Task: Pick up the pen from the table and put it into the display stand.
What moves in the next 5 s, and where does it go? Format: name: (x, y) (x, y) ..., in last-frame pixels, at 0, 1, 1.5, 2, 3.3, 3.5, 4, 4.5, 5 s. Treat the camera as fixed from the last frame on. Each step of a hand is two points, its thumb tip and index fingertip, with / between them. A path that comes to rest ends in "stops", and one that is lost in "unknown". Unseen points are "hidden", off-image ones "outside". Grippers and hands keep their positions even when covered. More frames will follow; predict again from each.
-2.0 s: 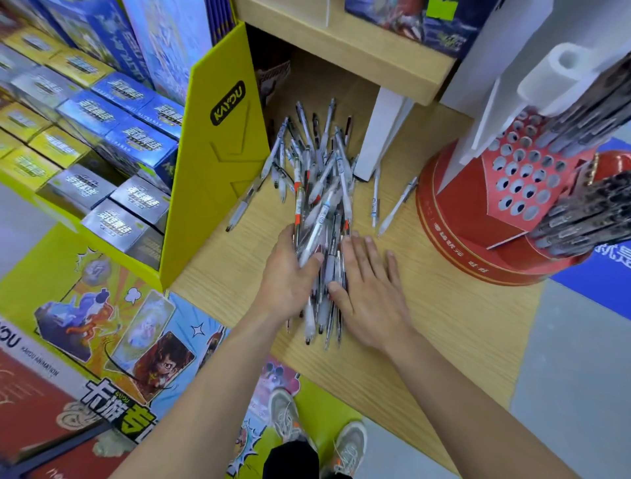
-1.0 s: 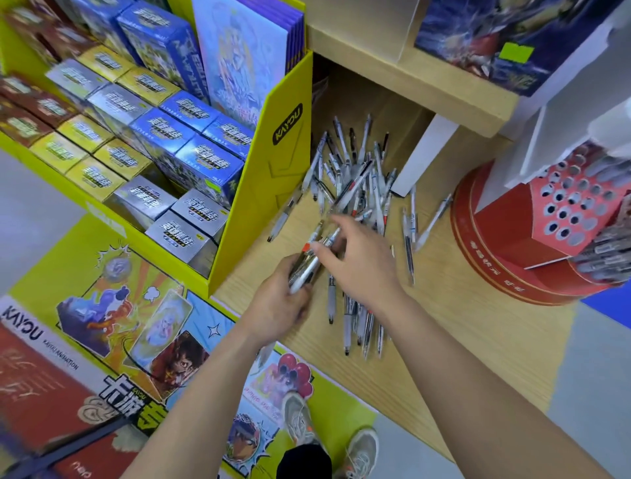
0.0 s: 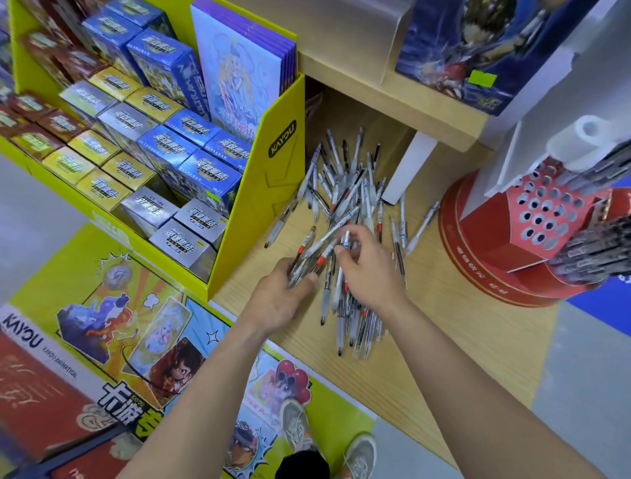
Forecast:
bunch of pens: (306, 261) (310, 262) (274, 268) (350, 315) outside outside outside outside outside
white pen: (341, 272) (338, 281) (349, 275) (485, 318) outside outside outside outside outside
left hand: (315, 272)/(301, 267) (324, 283)/(306, 259) (289, 280)/(280, 273) (372, 344)/(340, 303) outside outside outside outside outside
right hand: (338, 244)/(340, 230) (334, 257)/(335, 244) (344, 244)/(342, 232) (480, 270)/(480, 254) outside outside outside outside outside

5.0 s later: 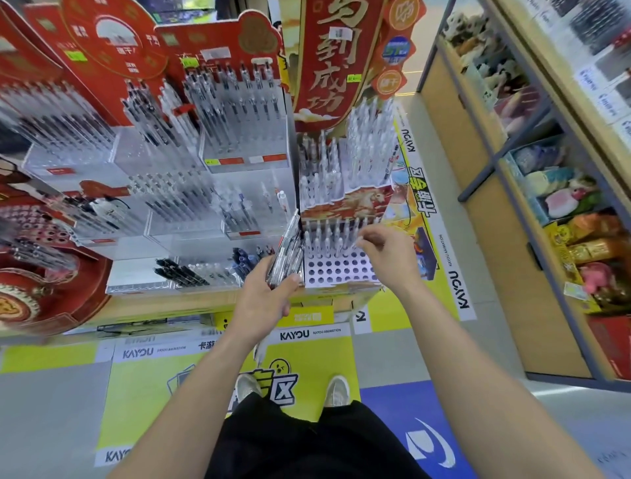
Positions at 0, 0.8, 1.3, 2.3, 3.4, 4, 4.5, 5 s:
bunch of pens: (287, 257) (286, 267) (304, 275) (71, 229) outside outside outside outside
white pen with red accent: hidden hidden (308, 247) (113, 148) (31, 121) (31, 125) (27, 118) (27, 118)
left hand: (298, 271)/(286, 252) (296, 282)/(285, 267) (315, 293)/(312, 282) (90, 235)/(75, 245) outside outside outside outside
right hand: (361, 241)/(357, 236) (348, 236)/(348, 234) (308, 232)/(313, 223) (66, 111)/(67, 104) outside outside outside outside

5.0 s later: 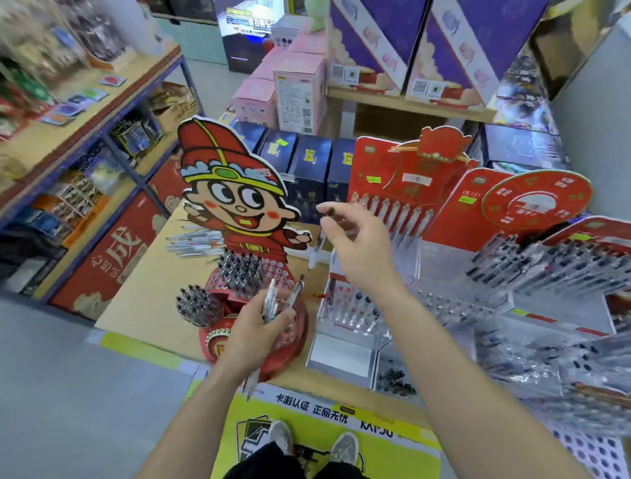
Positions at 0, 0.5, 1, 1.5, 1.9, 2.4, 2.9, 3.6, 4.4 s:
bunch of pens: (273, 303) (156, 277) (151, 272) (170, 289) (206, 319) (224, 323) stops
black-topped pen: (319, 242) (206, 238) (206, 257) (218, 253) (262, 306) (276, 312) (279, 311) (277, 310) (278, 318)
black-topped pen: (294, 294) (179, 265) (171, 263) (190, 285) (226, 315) (243, 318) stops
left hand: (290, 310)/(291, 299) (174, 276)/(176, 268) (167, 274)/(167, 265) (184, 294)/(187, 284) (219, 325)/(221, 318) (238, 328)/(240, 322) stops
right hand: (327, 219)/(318, 210) (209, 225)/(214, 217) (199, 250)/(201, 244) (235, 239)/(238, 231) (277, 299)/(273, 293) (284, 309)/(281, 304) (287, 308)/(285, 303) (284, 304)/(283, 294) (284, 315)/(282, 311)

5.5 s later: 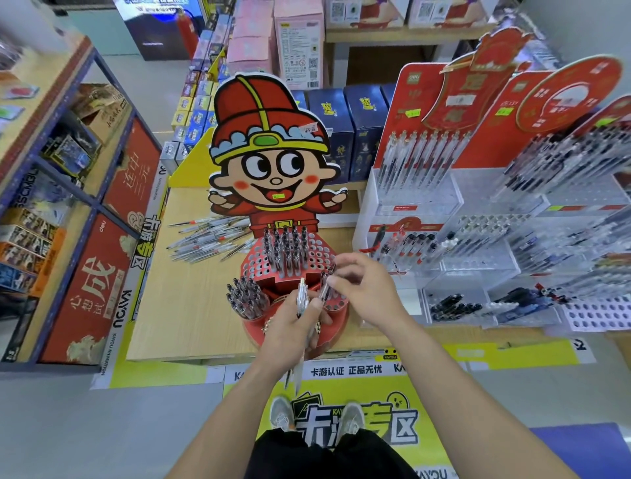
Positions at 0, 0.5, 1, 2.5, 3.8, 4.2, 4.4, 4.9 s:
bunch of pens: (303, 301) (264, 310) (265, 313) (291, 285) outside outside outside outside
white pen: hidden hidden hidden (339, 266) outside outside outside hidden
left hand: (317, 298)/(322, 303) (277, 303)/(277, 318) (273, 313)/(283, 318) (300, 286)/(309, 287) outside outside outside outside
right hand: (328, 277)/(332, 261) (323, 266)/(318, 262) (317, 279)/(320, 275) (352, 230)/(356, 232) outside outside outside outside

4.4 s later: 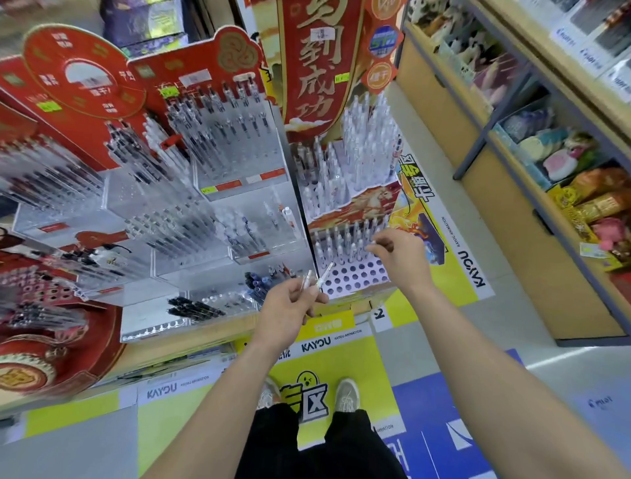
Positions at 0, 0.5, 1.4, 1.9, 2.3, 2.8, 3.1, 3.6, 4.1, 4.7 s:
white pen with red accent: (323, 277) (327, 269) (138, 155) outside (10, 167) (8, 173) (7, 173) (19, 177) stops
white pen with red accent: hidden hidden (131, 234) (27, 229) (8, 221) (18, 219) (22, 222) (23, 223) (17, 218) (16, 199)
left hand: (312, 287)/(319, 287) (316, 278)/(324, 284) (100, 233)/(131, 239) outside/(17, 241) outside outside outside outside/(4, 239) outside outside
right hand: (368, 245)/(374, 248) (337, 254)/(341, 251) (88, 114)/(92, 98) outside outside outside outside outside outside outside

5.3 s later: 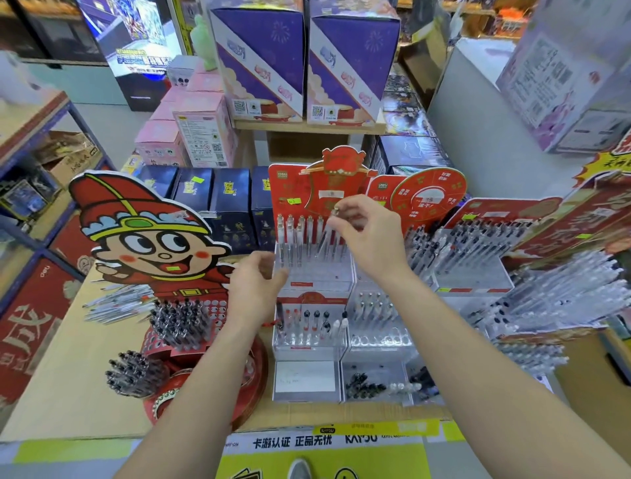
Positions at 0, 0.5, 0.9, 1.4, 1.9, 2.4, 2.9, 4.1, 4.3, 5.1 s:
white pen with red accent: (326, 235) (323, 237) (311, 240) (311, 237) (311, 240) (311, 240) (311, 240) hidden hidden hidden
pile of pens: (120, 303) (120, 303) (120, 303) (120, 303) (120, 303) (120, 303) (120, 303) (153, 278) stops
left hand: (285, 264)/(275, 255) (287, 269)/(275, 259) (287, 270)/(276, 260) (289, 271)/(276, 260) (199, 369)/(160, 317) outside outside (101, 300)/(129, 271) (116, 303)/(135, 272) (128, 285)/(151, 267)
right hand: (330, 220)/(334, 212) (324, 225)/(327, 219) (308, 232)/(310, 226) (307, 236)/(316, 231) (274, 353)/(284, 306) (50, 432)/(86, 366) (14, 375)/(49, 332) (127, 303)/(162, 306) (121, 304)/(151, 298) (118, 299)/(150, 300)

